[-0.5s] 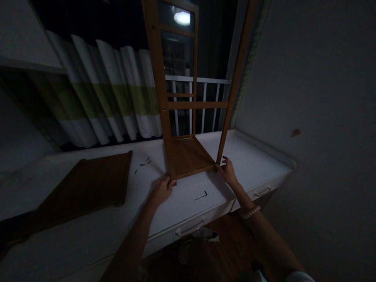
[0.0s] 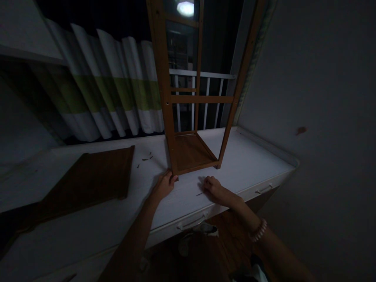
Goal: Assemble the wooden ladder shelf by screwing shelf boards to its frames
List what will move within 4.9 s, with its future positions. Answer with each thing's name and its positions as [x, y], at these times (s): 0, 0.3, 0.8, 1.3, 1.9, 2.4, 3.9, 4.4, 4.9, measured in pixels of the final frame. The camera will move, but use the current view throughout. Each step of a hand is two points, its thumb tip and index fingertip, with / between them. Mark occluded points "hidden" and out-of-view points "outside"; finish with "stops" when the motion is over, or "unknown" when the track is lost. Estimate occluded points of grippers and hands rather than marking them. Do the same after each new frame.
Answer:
small metal hex key: [201, 193] [193, 169] [188, 167] [188, 166] [187, 168] [191, 173] [177, 181] [176, 181] hidden
left hand: [176, 176]/[178, 175] [176, 176]/[178, 175] [176, 176]/[178, 175] [176, 176]/[178, 175] [179, 161]/[179, 163] stops
right hand: [205, 192]/[203, 194] [200, 177]/[193, 175] [192, 171]/[189, 171] [193, 170]/[189, 171] [192, 171]/[189, 172] [194, 175]/[191, 175] [177, 189]/[176, 187] [173, 185]/[178, 185] unknown

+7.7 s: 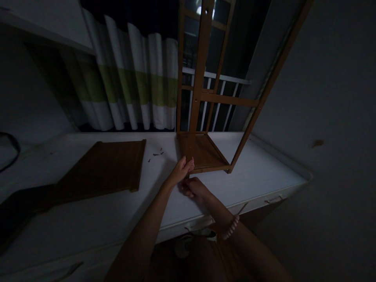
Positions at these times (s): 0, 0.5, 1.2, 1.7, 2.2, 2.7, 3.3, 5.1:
right hand: [184, 183]/[183, 187] [189, 194]/[185, 183] [192, 185]/[187, 181] [189, 189]/[184, 184] [191, 187]/[185, 185] [188, 187]/[183, 184] [192, 180]/[191, 180] unknown

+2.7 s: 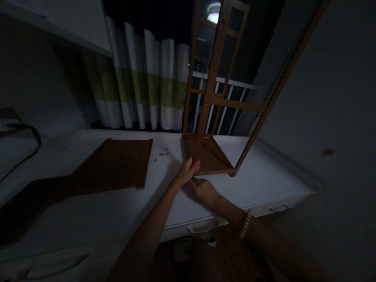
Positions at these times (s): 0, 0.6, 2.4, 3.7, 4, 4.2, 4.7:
right hand: [193, 188]/[188, 185] [197, 182]/[196, 182] unknown

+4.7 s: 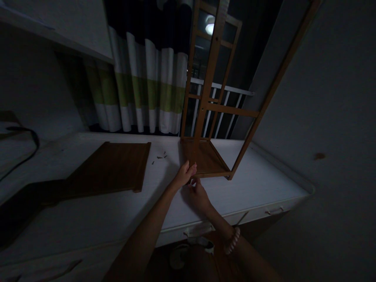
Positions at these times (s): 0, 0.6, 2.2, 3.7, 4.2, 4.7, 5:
right hand: [189, 186]/[190, 183] [195, 191]/[192, 188] unknown

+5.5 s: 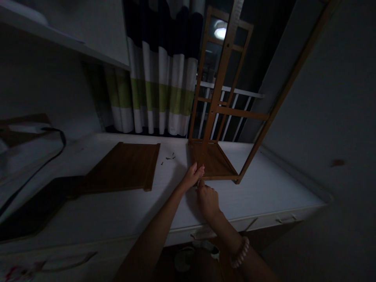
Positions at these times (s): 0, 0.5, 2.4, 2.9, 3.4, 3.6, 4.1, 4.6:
left hand: [205, 166]/[203, 168] [205, 166]/[202, 168] [204, 165]/[202, 167] [203, 166]/[202, 169] [197, 172]/[196, 163] [193, 183]/[200, 180] [194, 187]/[196, 188] [194, 188]/[197, 188]
right hand: [200, 190]/[197, 185] [196, 186]/[204, 186] [197, 186]/[197, 194] [194, 192]/[199, 191] stops

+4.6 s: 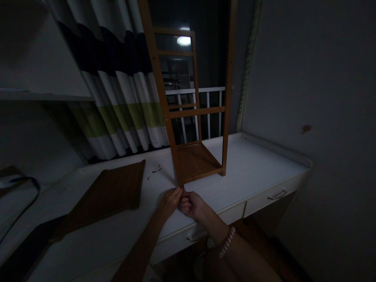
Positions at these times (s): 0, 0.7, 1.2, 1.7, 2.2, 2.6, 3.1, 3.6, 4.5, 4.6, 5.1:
right hand: [181, 194]/[186, 196] [187, 196]/[183, 196] [184, 193]/[182, 198] [184, 194]/[183, 199] [191, 193]/[190, 183] [219, 172]/[230, 161] [213, 174]/[226, 161] [213, 175]/[226, 162] [215, 176]/[226, 163] [215, 176]/[226, 162] [218, 176]/[225, 161]

